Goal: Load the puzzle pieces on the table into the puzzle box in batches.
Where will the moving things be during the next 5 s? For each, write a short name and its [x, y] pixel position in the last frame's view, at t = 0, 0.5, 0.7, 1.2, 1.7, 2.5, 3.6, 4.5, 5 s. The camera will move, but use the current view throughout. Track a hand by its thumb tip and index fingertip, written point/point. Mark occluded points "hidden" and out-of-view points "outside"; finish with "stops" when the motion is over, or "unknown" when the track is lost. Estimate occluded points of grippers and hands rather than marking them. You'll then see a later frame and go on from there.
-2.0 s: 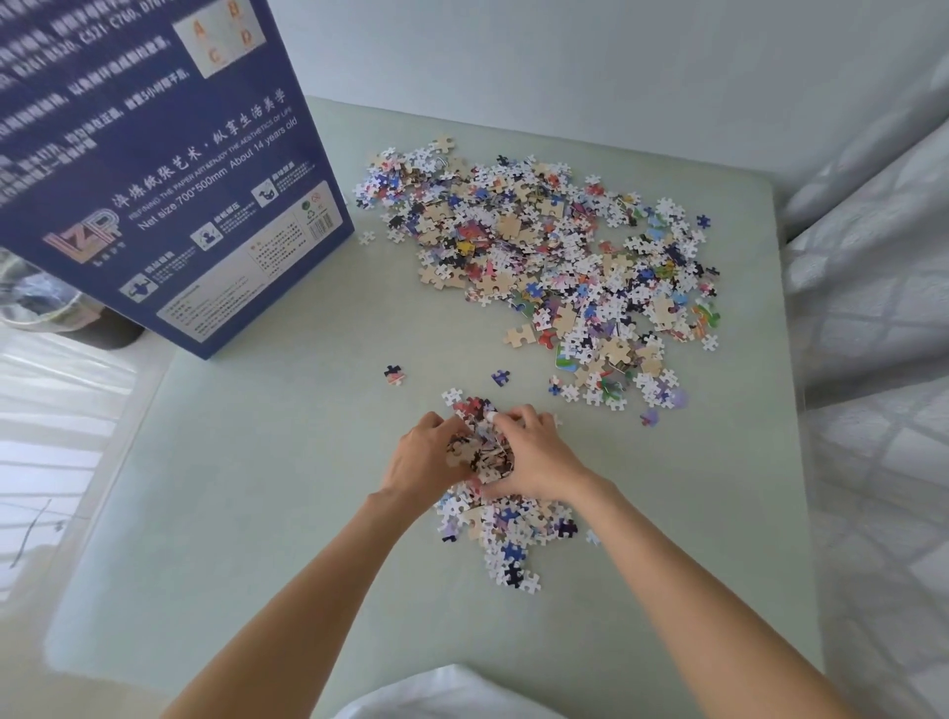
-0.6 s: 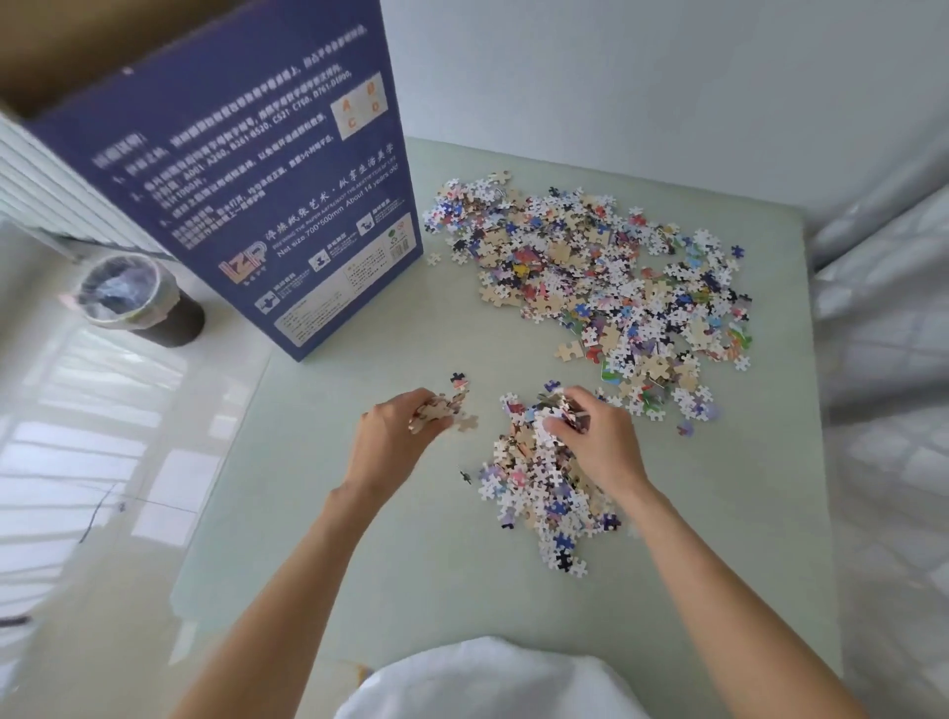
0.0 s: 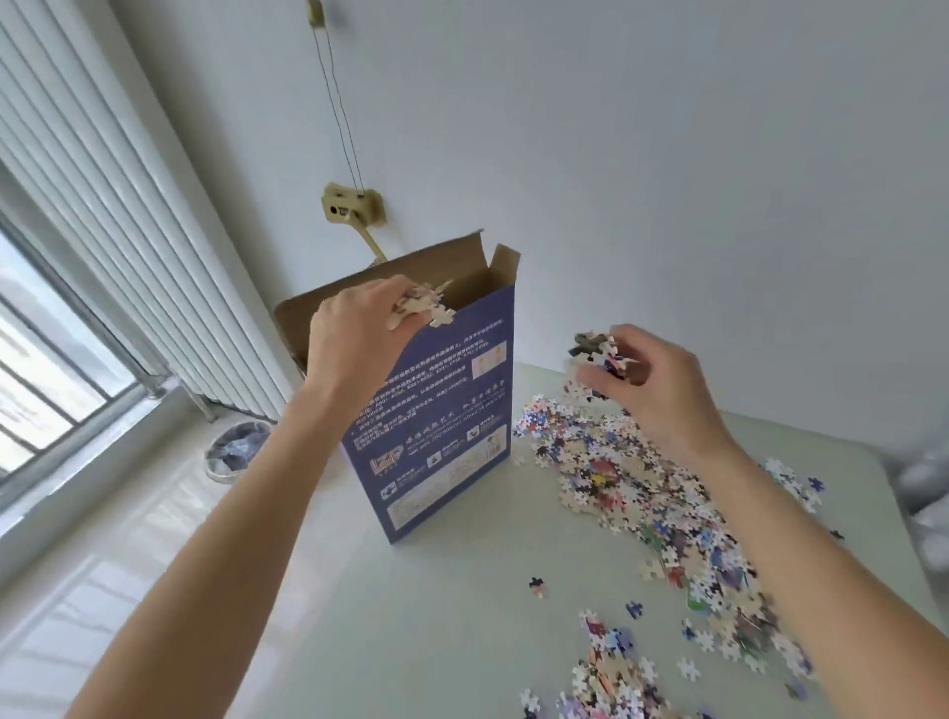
handful of puzzle pieces: [424, 302] [380, 306] [379, 311] hidden hidden hidden hidden hidden hidden
handful of puzzle pieces: [599, 354] [452, 254] [427, 272] [415, 304] hidden hidden hidden hidden hidden
handful of puzzle pieces: hidden hidden hidden hidden hidden hidden [604, 714] [608, 711] [599, 688]
left hand: [427, 307]/[417, 293] [391, 304]/[375, 295] [394, 311]/[377, 293] [396, 334]/[402, 330] [396, 332]/[402, 326] [440, 377]/[443, 372] outside/[605, 664] outside/[610, 665] [587, 685]/[589, 688]
right hand: [574, 369]/[587, 333] [439, 253]/[450, 242] [414, 283]/[411, 264] [405, 321]/[396, 305] [407, 302]/[403, 301] [495, 390]/[492, 375] outside/[650, 686] outside/[668, 695] outside/[678, 695]

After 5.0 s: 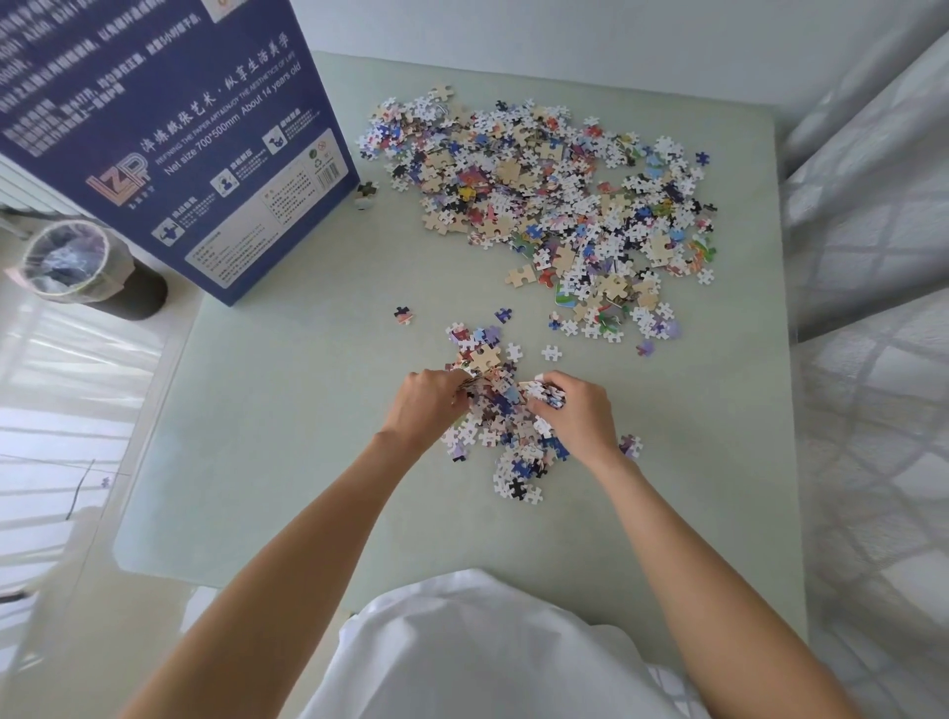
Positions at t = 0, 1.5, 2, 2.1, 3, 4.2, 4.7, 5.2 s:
handful of puzzle pieces: [466, 388] outside hidden hidden hidden hidden hidden hidden
handful of puzzle pieces: [544, 393] outside outside hidden hidden hidden hidden hidden
heap of puzzle pieces: [609, 246] [609, 246] [609, 246] [609, 246] [609, 246] [519, 333] [532, 342] [528, 320]
left hand: [453, 388]/[457, 390] outside outside outside [314, 118]/[335, 110] [501, 283]/[501, 293] [537, 177]/[529, 144] [549, 219]/[542, 202]
right hand: [529, 397]/[539, 377] outside outside outside [459, 179]/[457, 161] [549, 319]/[539, 322] [677, 162]/[685, 151] [558, 251]/[540, 236]

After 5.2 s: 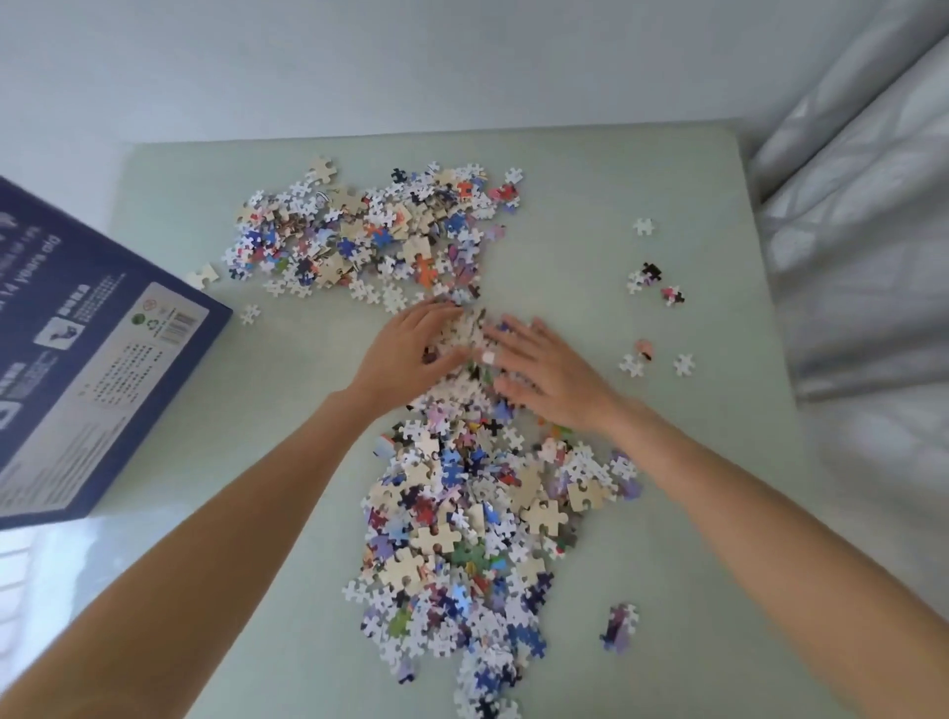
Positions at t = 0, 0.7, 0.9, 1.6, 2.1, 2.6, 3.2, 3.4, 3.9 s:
handful of puzzle pieces: hidden hidden hidden hidden hidden [387, 524] [355, 520] [337, 535] [82, 617]
handful of puzzle pieces: hidden hidden hidden hidden hidden [470, 522] [472, 511] [469, 523] [418, 554]
heap of puzzle pieces: [472, 460] [466, 486] [474, 484] [455, 504] [446, 531] [429, 525] stops
left hand: [471, 342]/[464, 306] [483, 402]/[478, 369] [481, 392]/[479, 348] [468, 468]/[460, 411] [432, 577]/[416, 474] [397, 529]/[397, 486] [368, 523]/[371, 486] [353, 540]/[352, 500] [104, 633]/[111, 566]
right hand: [489, 382]/[469, 348] [520, 466]/[515, 415] [597, 334]/[597, 308] [496, 512]/[514, 441] [447, 579]/[499, 473] [455, 538]/[474, 477] [458, 521]/[465, 480] [462, 534]/[458, 490] [381, 587]/[405, 504]

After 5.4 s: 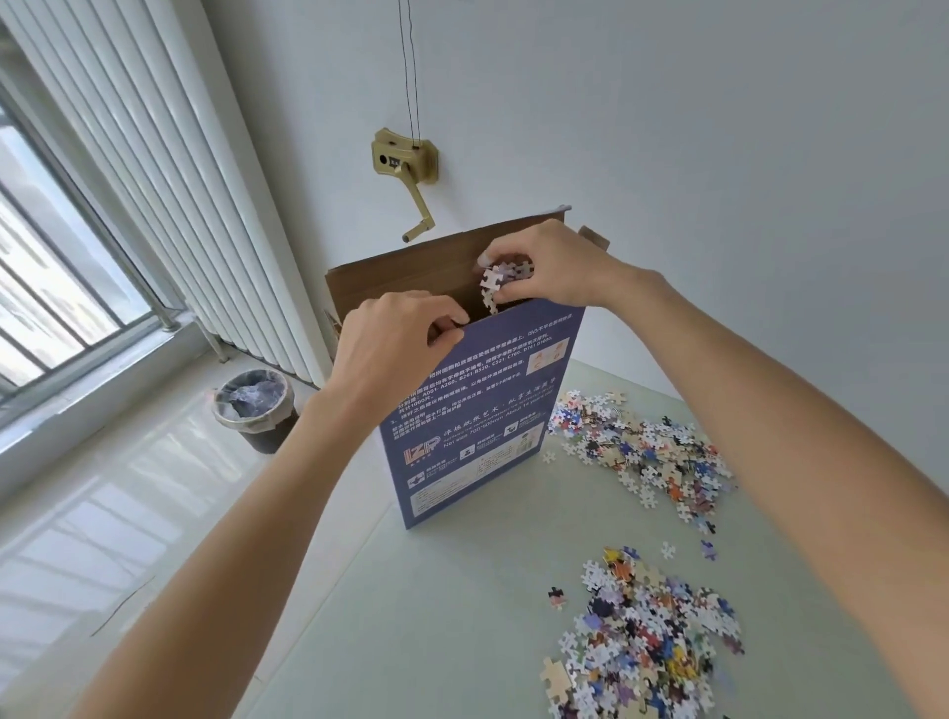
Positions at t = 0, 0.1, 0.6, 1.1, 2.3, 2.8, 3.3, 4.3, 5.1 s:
handful of puzzle pieces: hidden hidden hidden hidden outside outside [603, 703] [504, 339] [465, 312]
handful of puzzle pieces: hidden hidden hidden hidden outside outside outside [725, 470] [497, 276]
left hand: [460, 319]/[466, 310] [455, 317]/[466, 316] [458, 315]/[469, 304] [566, 597]/[577, 553] outside/[627, 697] outside/[618, 692] [594, 707]/[597, 693] [505, 345]/[510, 310] [466, 308]/[468, 298]
right hand: [493, 294]/[477, 267] [491, 287]/[478, 271] [495, 277]/[479, 278] [688, 643]/[679, 602] outside outside outside [677, 476]/[683, 459] [486, 289]/[479, 275]

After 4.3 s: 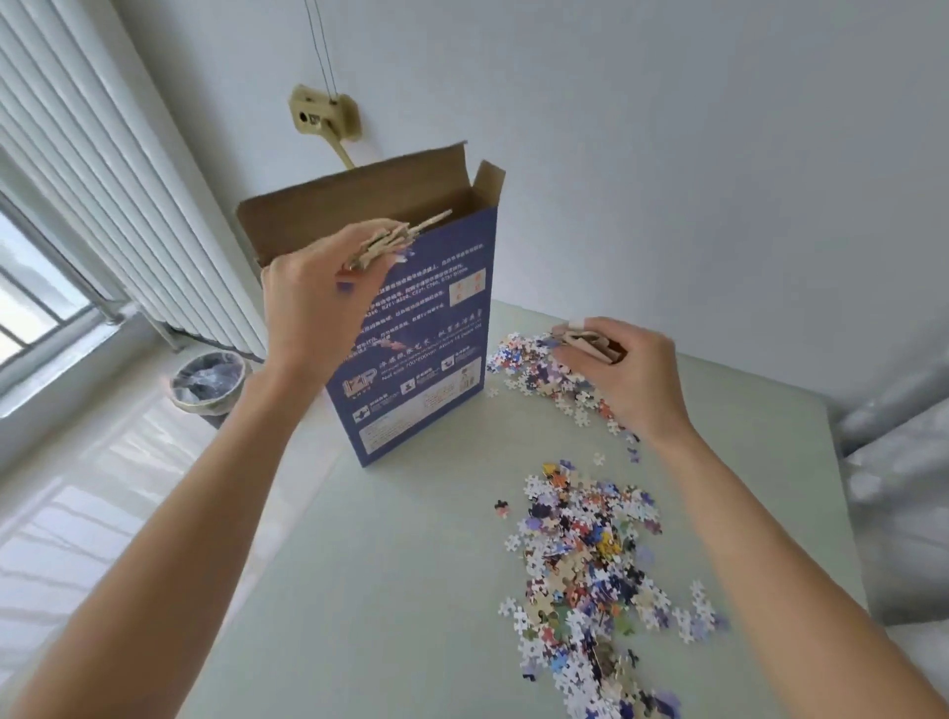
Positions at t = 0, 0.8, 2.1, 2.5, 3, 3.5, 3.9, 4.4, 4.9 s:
handful of puzzle pieces: [589, 342] [401, 207] hidden hidden hidden hidden hidden hidden hidden
handful of puzzle pieces: hidden hidden hidden [548, 630] [548, 623] [545, 614] [526, 593] [525, 561] [361, 212]
handful of puzzle pieces: hidden hidden hidden [578, 642] [572, 616] [599, 625] [605, 627] [624, 608] [532, 275]
left hand: [388, 248]/[391, 218] [372, 235]/[374, 227] [521, 596]/[516, 526] [556, 678]/[550, 582] [566, 675]/[554, 577] [554, 627]/[560, 598] [536, 600]/[535, 584] [539, 573]/[542, 553] [372, 220]/[369, 203]
right hand: [553, 353]/[557, 339] [392, 219]/[385, 207] [589, 654]/[628, 596] [554, 670]/[595, 611] [556, 626]/[574, 587] [575, 628]/[597, 603] [585, 628]/[596, 609] [606, 608]/[606, 582] [503, 280]/[502, 263]

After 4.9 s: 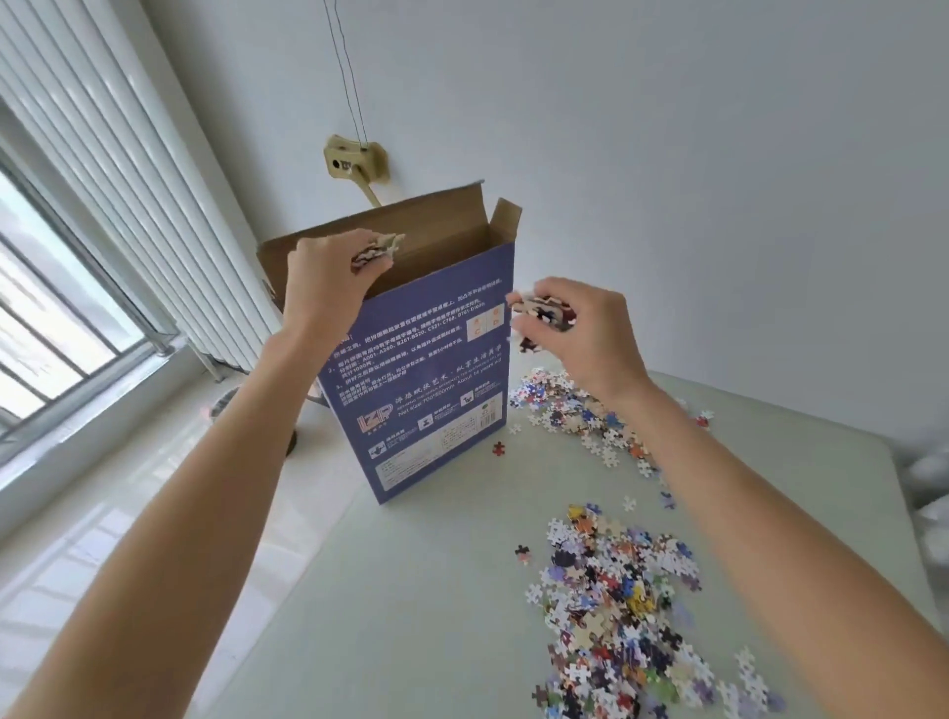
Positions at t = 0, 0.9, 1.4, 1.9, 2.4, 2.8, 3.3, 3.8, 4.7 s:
handful of puzzle pieces: [546, 311] [406, 246] hidden hidden hidden hidden hidden hidden hidden
handful of puzzle pieces: hidden hidden hidden hidden [584, 588] [577, 587] [563, 584] [546, 571] [433, 274]
handful of puzzle pieces: hidden hidden hidden hidden [618, 596] [607, 593] [603, 590] [624, 585] [598, 373]
left hand: [387, 258]/[385, 242] [380, 285]/[390, 276] [421, 327]/[425, 314] [562, 583]/[542, 509] [597, 632]/[590, 549] [584, 613]/[582, 557] [569, 606]/[569, 564] [559, 581]/[558, 558] [447, 284]/[446, 247]
right hand: [515, 317]/[515, 300] [389, 272]/[383, 261] [467, 312]/[457, 302] [648, 618]/[685, 582] [586, 605]/[633, 554] [584, 609]/[618, 555] [589, 601]/[606, 570] [612, 582]/[626, 559] [568, 384]/[578, 358]

